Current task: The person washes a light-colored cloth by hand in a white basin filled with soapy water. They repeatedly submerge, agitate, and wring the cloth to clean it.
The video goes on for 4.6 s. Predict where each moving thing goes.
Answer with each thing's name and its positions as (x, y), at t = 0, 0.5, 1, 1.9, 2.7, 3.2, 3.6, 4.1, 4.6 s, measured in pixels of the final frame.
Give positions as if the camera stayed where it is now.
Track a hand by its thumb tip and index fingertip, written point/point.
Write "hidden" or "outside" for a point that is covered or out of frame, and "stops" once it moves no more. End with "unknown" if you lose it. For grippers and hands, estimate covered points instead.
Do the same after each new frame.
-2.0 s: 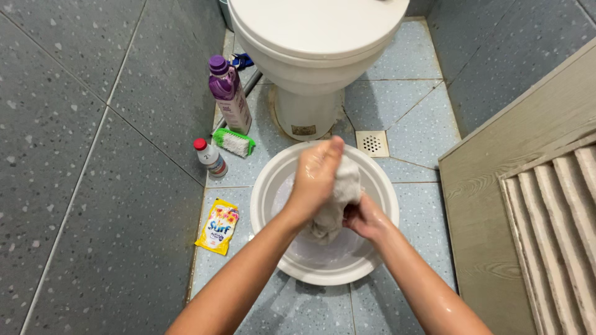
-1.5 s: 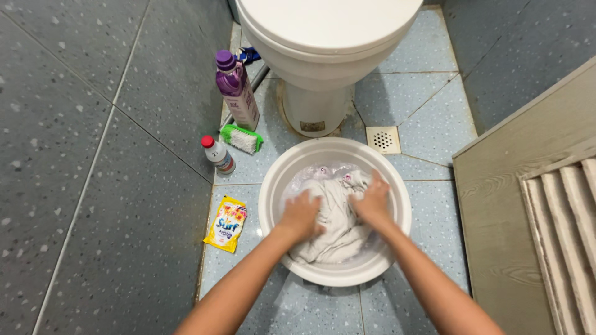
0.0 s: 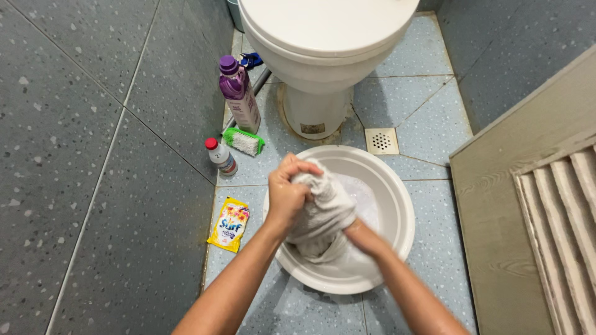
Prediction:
light-colored wet cloth: (321, 214) (349, 211) (357, 203) (343, 222) (339, 207) (326, 219) (324, 219) (339, 225) (344, 219)
left hand: (309, 193)/(319, 175) (321, 175)/(318, 165) (342, 205)/(338, 181) (345, 184)/(350, 164) (323, 157)/(317, 147) (391, 243)/(378, 226) (377, 244)/(381, 234) (343, 172)/(346, 176) (335, 208)/(339, 194)
right hand: (327, 211)/(326, 195) (384, 161)/(365, 168) (392, 164)/(376, 163) (357, 187)/(351, 188) (383, 168)/(352, 166) (353, 201)/(351, 193) (353, 200)/(345, 199) (352, 196)/(357, 174) (384, 168)/(360, 170)

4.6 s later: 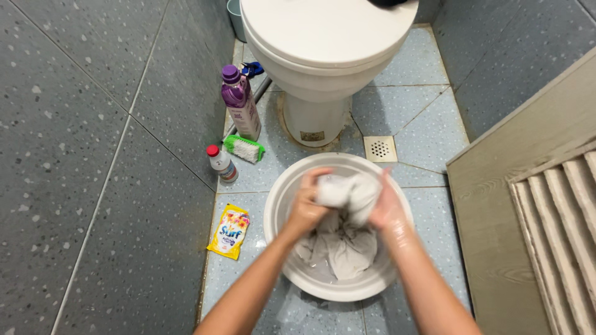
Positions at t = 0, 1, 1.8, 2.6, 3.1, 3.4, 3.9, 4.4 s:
light-colored wet cloth: (343, 221) (340, 229) (324, 227) (346, 223) (344, 225) (342, 235) (338, 230) (318, 214)
left hand: (333, 211)/(337, 197) (329, 178)/(331, 188) (395, 233)/(387, 206) (319, 183)/(326, 184) (322, 195)/(308, 195) (343, 204)/(338, 189) (358, 200)/(358, 187) (367, 220)/(353, 232)
right hand: (381, 170)/(358, 172) (369, 208)/(363, 192) (362, 183)/(342, 182) (379, 201)/(376, 202) (374, 169)/(370, 180) (345, 198)/(342, 193) (366, 174)/(347, 171) (348, 201)/(330, 198)

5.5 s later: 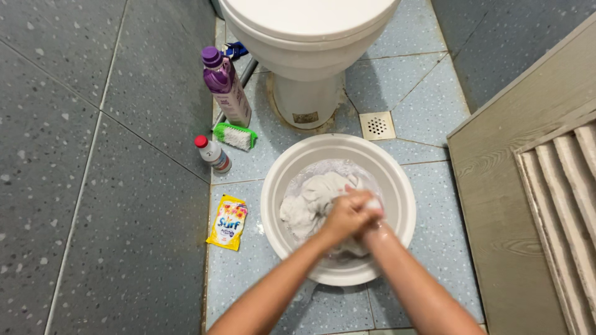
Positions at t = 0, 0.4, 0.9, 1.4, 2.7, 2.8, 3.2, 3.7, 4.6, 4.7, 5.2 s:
light-colored wet cloth: (322, 203) (322, 201) (340, 204) (344, 223) (322, 199) (333, 218) (344, 218) (321, 204) (344, 204) (342, 208) (338, 211)
left hand: (373, 207)/(377, 204) (380, 213)/(371, 218) (299, 169)/(297, 181) (350, 185)/(353, 187) (360, 214)/(358, 207) (344, 197)/(338, 194) (355, 205)/(350, 187) (373, 202)/(360, 206) (342, 207)/(339, 196) (353, 203)/(350, 186) (337, 181)/(330, 183)
right hand: (360, 189)/(343, 186) (355, 192)/(342, 193) (381, 181)/(380, 172) (357, 194)/(353, 184) (347, 178)/(329, 192) (348, 178)/(328, 192) (364, 167)/(356, 165) (348, 188)/(332, 186) (377, 157)/(356, 166) (367, 167)/(348, 174) (339, 205)/(323, 211)

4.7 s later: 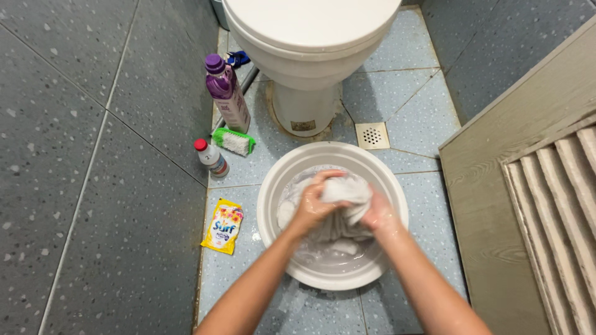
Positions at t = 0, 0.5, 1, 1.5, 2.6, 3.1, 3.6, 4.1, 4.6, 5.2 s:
light-colored wet cloth: (337, 212) (333, 215) (337, 211) (326, 204) (340, 220) (342, 211) (331, 219) (338, 215) (347, 200) (345, 212)
left hand: (348, 207)/(345, 191) (333, 186)/(326, 188) (354, 209)/(346, 186) (384, 221)/(373, 193) (341, 184)/(340, 191) (352, 206)/(342, 176) (340, 189)/(332, 191) (295, 179)/(291, 193) (322, 171)/(312, 176) (297, 193)/(298, 183)
right hand: (362, 174)/(344, 180) (334, 211)/(319, 216) (347, 184)/(342, 182) (371, 182)/(358, 179) (338, 198)/(340, 190) (373, 164)/(354, 168) (338, 192)/(324, 201) (378, 192)/(378, 190) (412, 150)/(403, 160) (407, 187)/(405, 189)

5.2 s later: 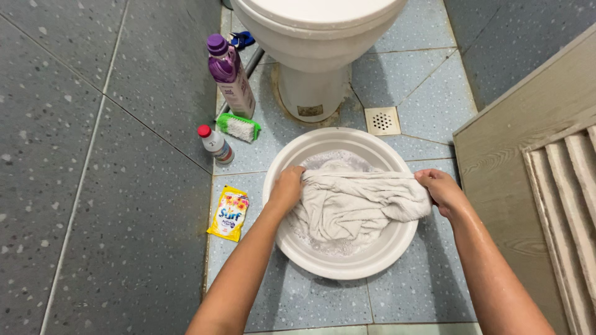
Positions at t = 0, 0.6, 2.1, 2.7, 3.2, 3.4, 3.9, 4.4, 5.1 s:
light-colored wet cloth: (352, 201) (348, 206) (350, 202) (357, 194) (336, 207) (335, 206) (330, 200) (341, 136) (340, 205)
left hand: (302, 180)/(304, 170) (342, 175)/(338, 156) (324, 185)/(323, 170) (362, 177)/(362, 154) (335, 181)/(327, 167) (331, 182)/(326, 160) (329, 152)/(327, 164) (348, 66)/(331, 86) (335, 180)/(329, 185)
right hand: (417, 175)/(414, 177) (342, 176)/(336, 170) (388, 165)/(368, 169) (404, 166)/(403, 156) (349, 228)/(338, 191) (347, 220)/(340, 194) (341, 207)/(344, 180) (319, 181)/(317, 141) (355, 207)/(356, 187)

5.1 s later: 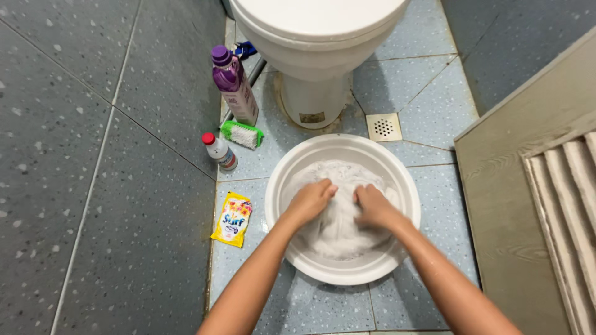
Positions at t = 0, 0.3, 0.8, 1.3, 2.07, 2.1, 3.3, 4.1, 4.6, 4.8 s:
light-colored wet cloth: (341, 214) (334, 220) (335, 227) (336, 223) (342, 197) (343, 202) (336, 221) (339, 192) (333, 218) (366, 200)
left hand: (335, 189)/(329, 194) (332, 192)/(326, 179) (322, 183)/(320, 178) (333, 196)/(325, 197) (320, 152)/(315, 166) (323, 157)/(317, 172) (333, 185)/(326, 185) (297, 199)/(272, 187) (344, 206)/(343, 161) (347, 212)/(341, 194)
right hand: (356, 215)/(356, 195) (342, 233)/(338, 182) (328, 208)/(339, 184) (339, 213)/(343, 193) (364, 199)/(374, 172) (366, 206)/(375, 181) (340, 192)/(350, 178) (417, 129)/(394, 112) (334, 188)/(329, 174) (437, 145)/(425, 129)

